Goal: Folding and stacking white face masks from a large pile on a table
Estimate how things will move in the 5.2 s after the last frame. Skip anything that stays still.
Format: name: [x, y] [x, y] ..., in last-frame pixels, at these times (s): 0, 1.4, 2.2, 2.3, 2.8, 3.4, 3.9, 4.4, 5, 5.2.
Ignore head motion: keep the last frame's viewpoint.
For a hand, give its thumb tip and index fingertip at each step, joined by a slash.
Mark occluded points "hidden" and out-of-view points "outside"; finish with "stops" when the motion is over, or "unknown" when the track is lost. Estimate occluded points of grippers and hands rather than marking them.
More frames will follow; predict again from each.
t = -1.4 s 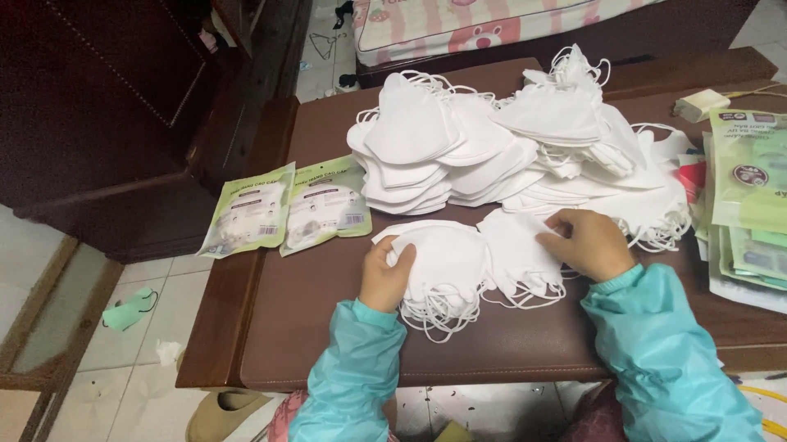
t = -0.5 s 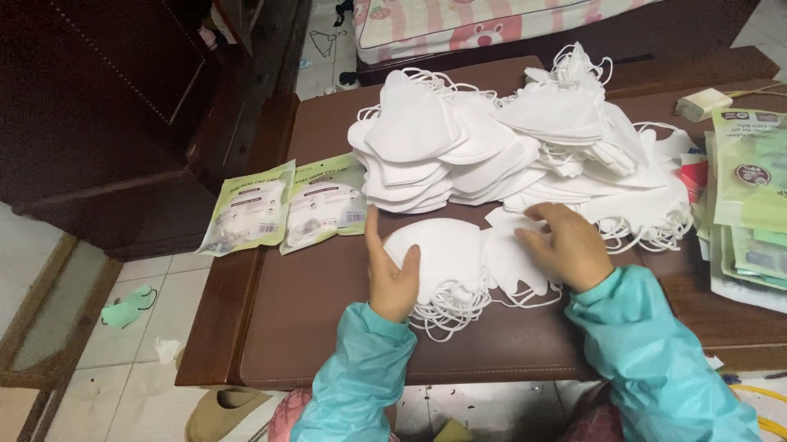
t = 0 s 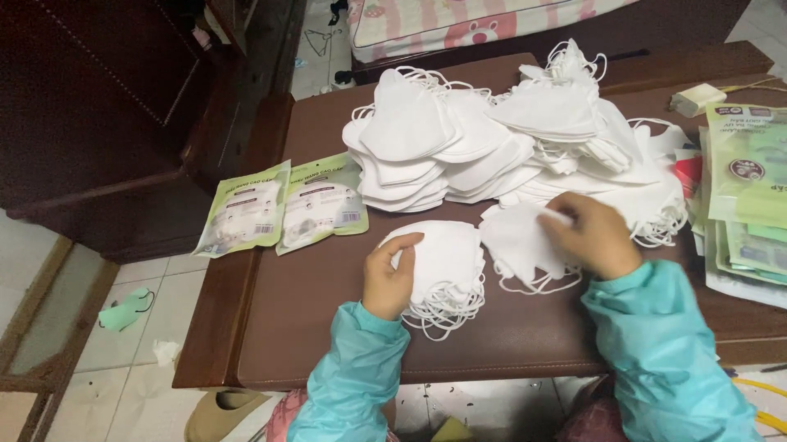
stack of white face masks: [439, 270] [442, 279] [451, 269] [450, 269] [450, 270] [455, 264] [535, 236] stops
stack of white face masks: hidden hidden hidden hidden hidden hidden [420, 264] [451, 276] stops
white face mask: hidden [550, 221] [516, 227] [529, 222] [446, 249] [410, 249] [421, 250] [453, 263] stops
white face mask: hidden hidden hidden hidden hidden hidden hidden [541, 221] [537, 221] [554, 211]
left hand: [409, 249]/[423, 237] [423, 243]/[426, 229] [421, 251]/[429, 240] [421, 251]/[427, 239] [415, 245]/[416, 251] [377, 235]/[381, 238] [387, 240]/[390, 246] [419, 255]/[428, 241] stops
right hand: [542, 218]/[546, 211] [493, 235]/[498, 221] [531, 238]/[529, 236] [546, 236]/[539, 230] [453, 283]/[447, 272] [455, 257]/[481, 217] [520, 228]/[537, 185] [554, 228]/[575, 191] [560, 216]/[573, 202] [569, 203]/[585, 190]

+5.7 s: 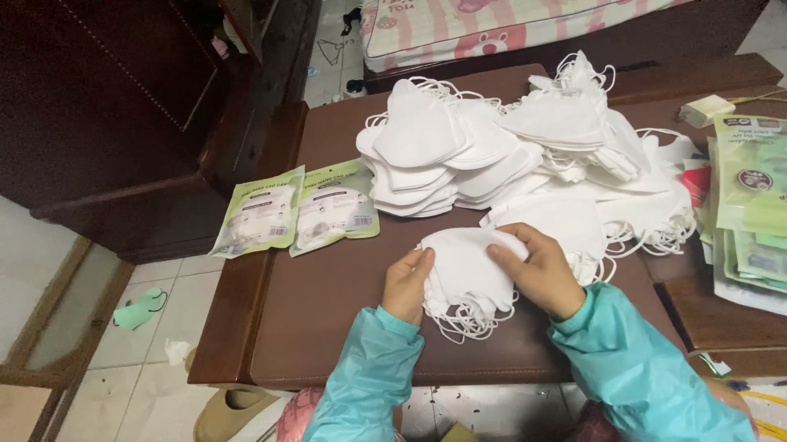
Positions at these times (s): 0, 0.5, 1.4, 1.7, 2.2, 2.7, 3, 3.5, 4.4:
stack of white face masks: [461, 285] [446, 283] [445, 270] [448, 271] [438, 273] [449, 274] [452, 277] [451, 277] [449, 271]
white face mask: [470, 260] [440, 271] hidden hidden hidden hidden hidden hidden hidden
white face mask: [553, 217] [488, 236] [447, 253] [450, 254] hidden hidden hidden hidden hidden
white face mask: hidden hidden [538, 227] [547, 229] [491, 244] [450, 259] [453, 265] [453, 265] hidden
white face mask: hidden hidden hidden hidden hidden [538, 230] [540, 226] [539, 227] [448, 255]
left hand: [432, 248]/[439, 249] [427, 255]/[412, 227] [411, 245]/[410, 242] [414, 248]/[414, 244] [413, 250]/[416, 240] [415, 255]/[419, 235] [419, 257]/[432, 248] [422, 259]/[433, 248] [421, 258]/[403, 225]
right hand: [489, 248]/[490, 238] [535, 223]/[524, 211] [549, 224]/[559, 194] [568, 231]/[598, 183] [526, 229]/[538, 220] [554, 230]/[581, 201] [580, 218]/[588, 191] [570, 229]/[580, 201] [546, 233]/[567, 203]

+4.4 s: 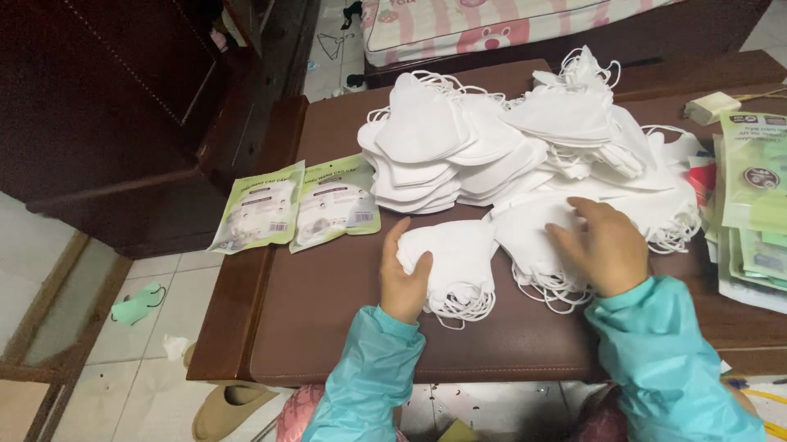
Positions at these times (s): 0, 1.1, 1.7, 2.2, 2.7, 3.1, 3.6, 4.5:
white face mask: [536, 230] [453, 256] [450, 256] [453, 260] [455, 259] [454, 260] hidden hidden
white face mask: hidden [531, 229] [532, 225] [529, 227] [532, 226] [544, 218] [453, 261] [447, 251]
white face mask: hidden hidden hidden hidden hidden hidden [559, 227] [541, 237]
left hand: [425, 254]/[406, 221] [427, 253]/[405, 224] [425, 255]/[430, 245] [428, 258]/[435, 248] [428, 258]/[435, 248] [427, 258]/[433, 246] [433, 252]/[431, 251] [416, 248]/[417, 233]
right hand: [550, 230]/[572, 200] [548, 237]/[559, 216] [554, 235]/[566, 212] [557, 233]/[558, 227] [539, 259]/[548, 225] [558, 230]/[560, 220] [478, 274]/[480, 254] [581, 212]/[582, 206]

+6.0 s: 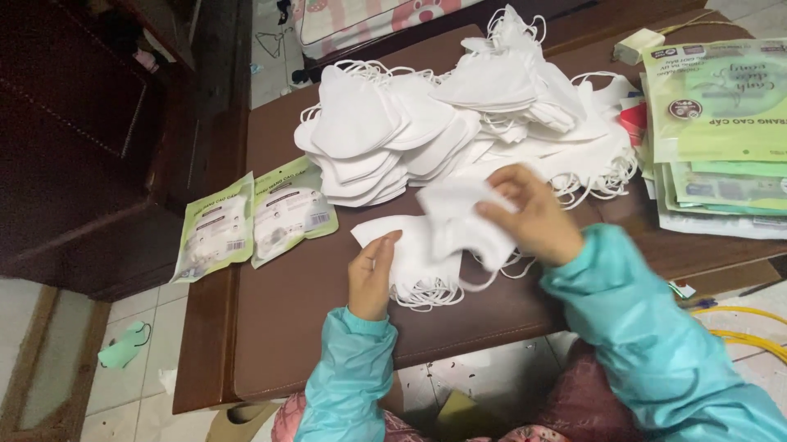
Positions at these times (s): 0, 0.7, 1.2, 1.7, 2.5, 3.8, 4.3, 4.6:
white face mask: [467, 221] [417, 244] hidden hidden hidden hidden hidden hidden
white face mask: hidden [503, 213] [448, 229] [423, 251] hidden hidden hidden hidden
white face mask: hidden hidden hidden [491, 201] [429, 253] hidden hidden hidden
white face mask: hidden hidden hidden hidden hidden [508, 191] [498, 169] [422, 247]
left hand: [389, 241]/[398, 233] [390, 249]/[366, 218] [416, 252]/[401, 231] [394, 244]/[386, 230] [406, 246]/[406, 244] [394, 248]/[402, 237] [389, 239]/[400, 235] [401, 242]/[402, 243]
right hand: [484, 207]/[493, 181] [519, 206]/[531, 182] [470, 202]/[471, 191] [511, 207]/[519, 177] [437, 233]/[434, 218] [541, 188]/[552, 156] [540, 162]/[548, 154] [454, 235]/[452, 222]

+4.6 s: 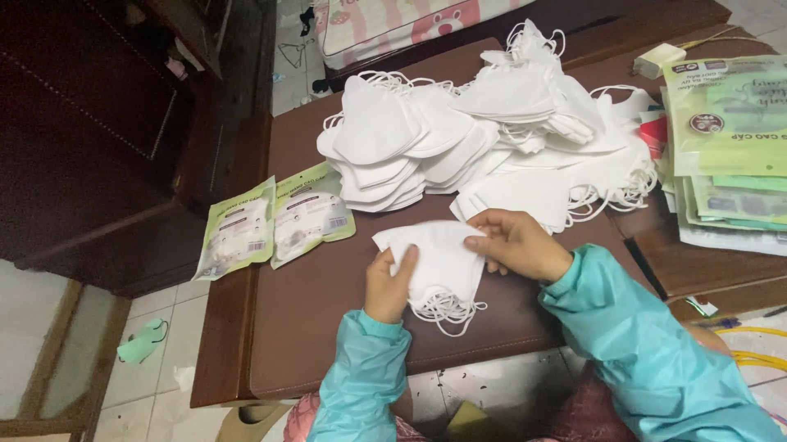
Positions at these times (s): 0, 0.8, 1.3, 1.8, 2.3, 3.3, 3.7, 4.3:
white face mask: [516, 194] [513, 174] [438, 254] [438, 255] hidden hidden hidden hidden
white face mask: hidden hidden [516, 193] [511, 205] [442, 251] [432, 251] hidden hidden
white face mask: hidden hidden hidden hidden [507, 193] [505, 197] [452, 235] [418, 245]
left hand: [416, 249]/[416, 251] [396, 249]/[392, 239] [415, 252]/[408, 246] [419, 259]/[426, 249] [429, 256]/[421, 249] [415, 253]/[423, 247] [422, 251]/[420, 251] [414, 255]/[402, 242]
right hand: [468, 244]/[467, 232] [554, 169]/[554, 163] [482, 223]/[477, 202] [544, 188]/[548, 178] [471, 236]/[468, 227] [546, 173]/[549, 168] [479, 219]/[479, 193] [512, 203]/[510, 194]

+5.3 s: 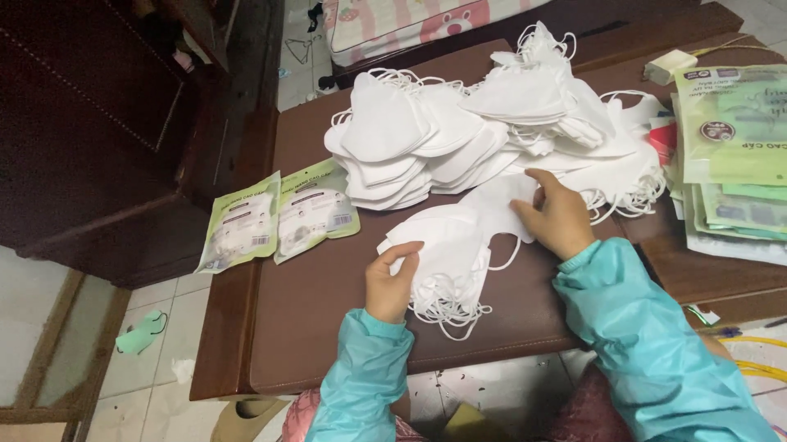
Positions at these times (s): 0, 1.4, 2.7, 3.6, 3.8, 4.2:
stack of white face masks: [443, 264] [486, 252] [519, 211] stops
white face mask: [502, 205] [423, 228] [438, 250] hidden hidden hidden
white face mask: hidden hidden [536, 201] [443, 249] [440, 248] [435, 249]
left hand: [417, 255]/[420, 243] [404, 239]/[412, 232] [415, 259]/[419, 244] [419, 253]/[414, 245] [415, 255]/[388, 229] [412, 254]/[412, 240]
right hand: [515, 204]/[528, 175] [477, 245]/[482, 198] [572, 179]/[574, 172] [549, 199]/[564, 169] [569, 203]/[594, 168] [570, 186]/[571, 175]

